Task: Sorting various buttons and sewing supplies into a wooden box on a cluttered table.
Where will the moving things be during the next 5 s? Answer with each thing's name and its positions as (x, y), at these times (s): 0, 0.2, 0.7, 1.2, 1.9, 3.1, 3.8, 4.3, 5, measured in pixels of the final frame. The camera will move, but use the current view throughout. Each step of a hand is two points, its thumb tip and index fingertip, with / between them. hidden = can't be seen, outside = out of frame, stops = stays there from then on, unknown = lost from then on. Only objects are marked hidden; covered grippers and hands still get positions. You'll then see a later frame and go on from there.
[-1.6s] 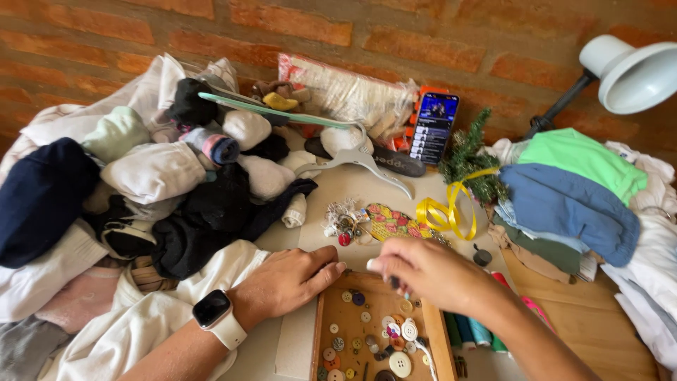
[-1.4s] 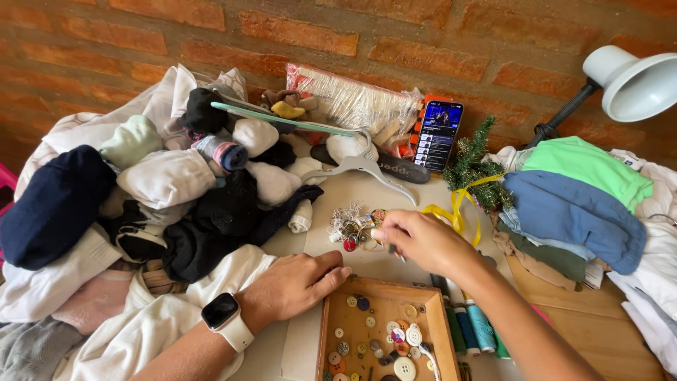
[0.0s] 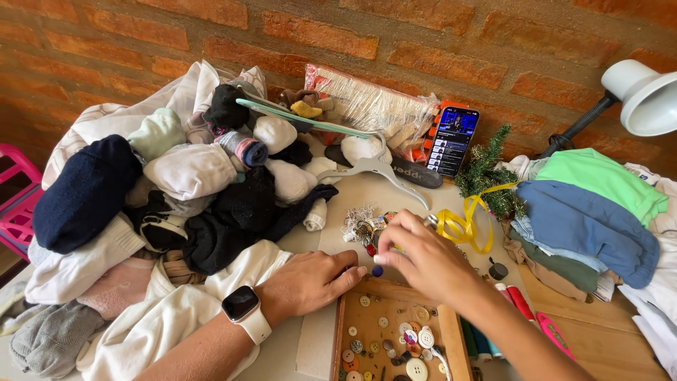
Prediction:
dark blue button: (378, 271) (370, 273) (370, 273) (372, 234) (373, 223) stops
left hand: (362, 272)/(346, 274) (363, 271)/(346, 275) (364, 308)/(346, 310) (362, 300)/(347, 296) (358, 276)/(341, 286) stops
right hand: (377, 256)/(381, 256) (377, 231)/(381, 231) (385, 281)/(381, 270) (383, 230)/(375, 218) (433, 320)/(426, 318) (428, 367)/(412, 365) outside outside outside

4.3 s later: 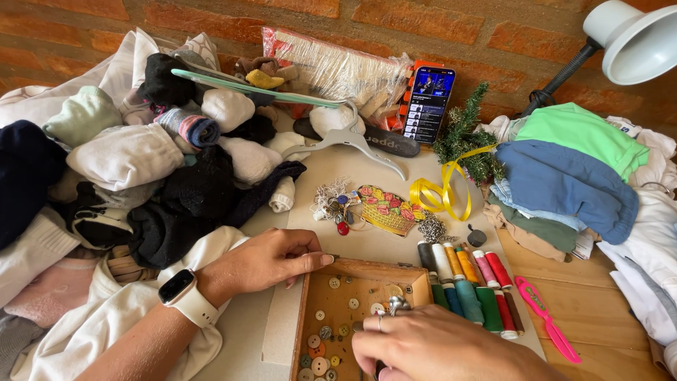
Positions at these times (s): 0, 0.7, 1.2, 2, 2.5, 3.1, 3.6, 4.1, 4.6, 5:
light orange button: hidden hidden (388, 310) (388, 310) (388, 310) (393, 312) (398, 313) (400, 318) (371, 320) (372, 317)
right hand: (383, 374)/(375, 371) (380, 376)/(383, 373) (414, 344)/(422, 346) (420, 277)/(414, 264) (408, 273)/(403, 277) (395, 311)/(393, 310) (415, 319)/(400, 307) (419, 321)/(405, 314) (384, 306)/(387, 302) (382, 319)/(368, 315)

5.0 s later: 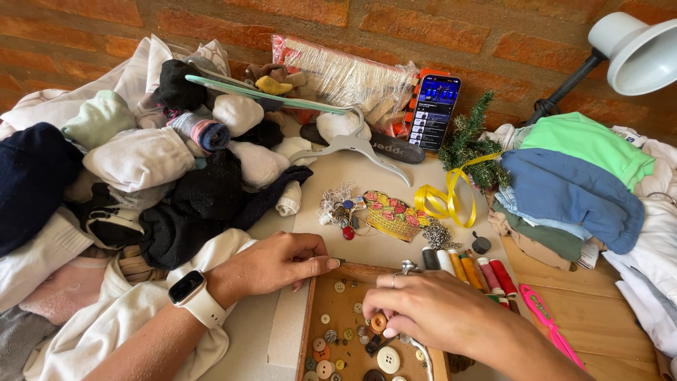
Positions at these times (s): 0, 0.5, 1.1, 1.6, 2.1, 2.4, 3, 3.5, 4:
light orange button: (378, 322) (357, 334) (354, 366) stops
right hand: (388, 324)/(373, 320) (352, 335)/(339, 333) (347, 347)/(347, 346) (342, 348)/(335, 342) (361, 357)/(370, 359) (378, 328)/(369, 329) (354, 362)/(366, 354) (344, 337)/(342, 334) (343, 324)/(347, 320)

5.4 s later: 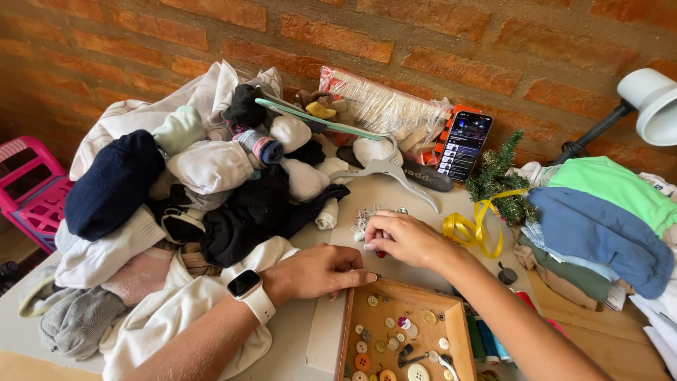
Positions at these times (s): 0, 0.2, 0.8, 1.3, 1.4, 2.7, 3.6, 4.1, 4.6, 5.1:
small gray button: hidden hidden hidden hidden (380, 325) (390, 255) stops
right hand: (369, 244)/(372, 244) (380, 225)/(377, 230) (378, 337)/(376, 326) (372, 332)/(378, 326) (382, 323)/(384, 317) (426, 310)/(411, 310) (407, 322)/(412, 321) (386, 346)/(395, 342) (412, 294)/(401, 283) (412, 309)/(408, 309)

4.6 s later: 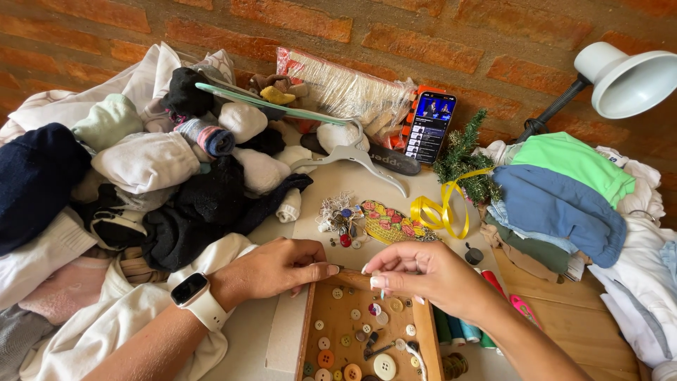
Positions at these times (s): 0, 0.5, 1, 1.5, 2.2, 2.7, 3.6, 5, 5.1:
white and magenta button: (374, 309) (374, 309) (374, 310) (376, 308) (373, 292) (361, 270) (343, 235) stops
right hand: (377, 283)/(366, 272) (380, 298)/(375, 298) (379, 313)/(380, 307) (379, 306)/(383, 304) (376, 295)/(383, 297) (365, 200)/(357, 203) outside/(428, 371) outside outside

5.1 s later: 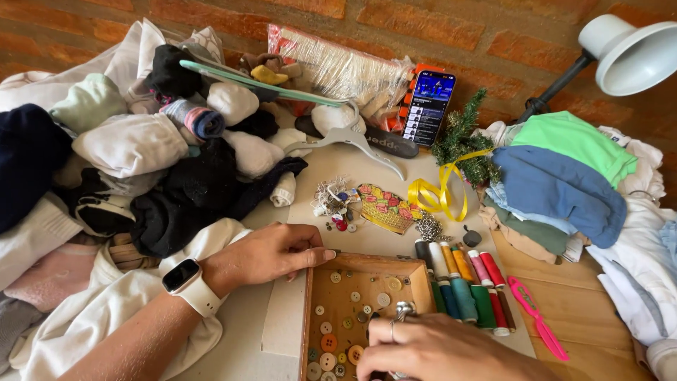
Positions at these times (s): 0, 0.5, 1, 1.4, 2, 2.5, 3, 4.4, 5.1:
green-headed pin: hidden hidden hidden (362, 324) (381, 308) (388, 254) (361, 190) hidden hidden
right hand: outside (384, 367)/(362, 348) outside/(359, 380) (377, 317)/(361, 310) (384, 296)/(380, 290) (389, 251)/(380, 236) (380, 187)/(362, 183) (389, 371)/(396, 363) outside

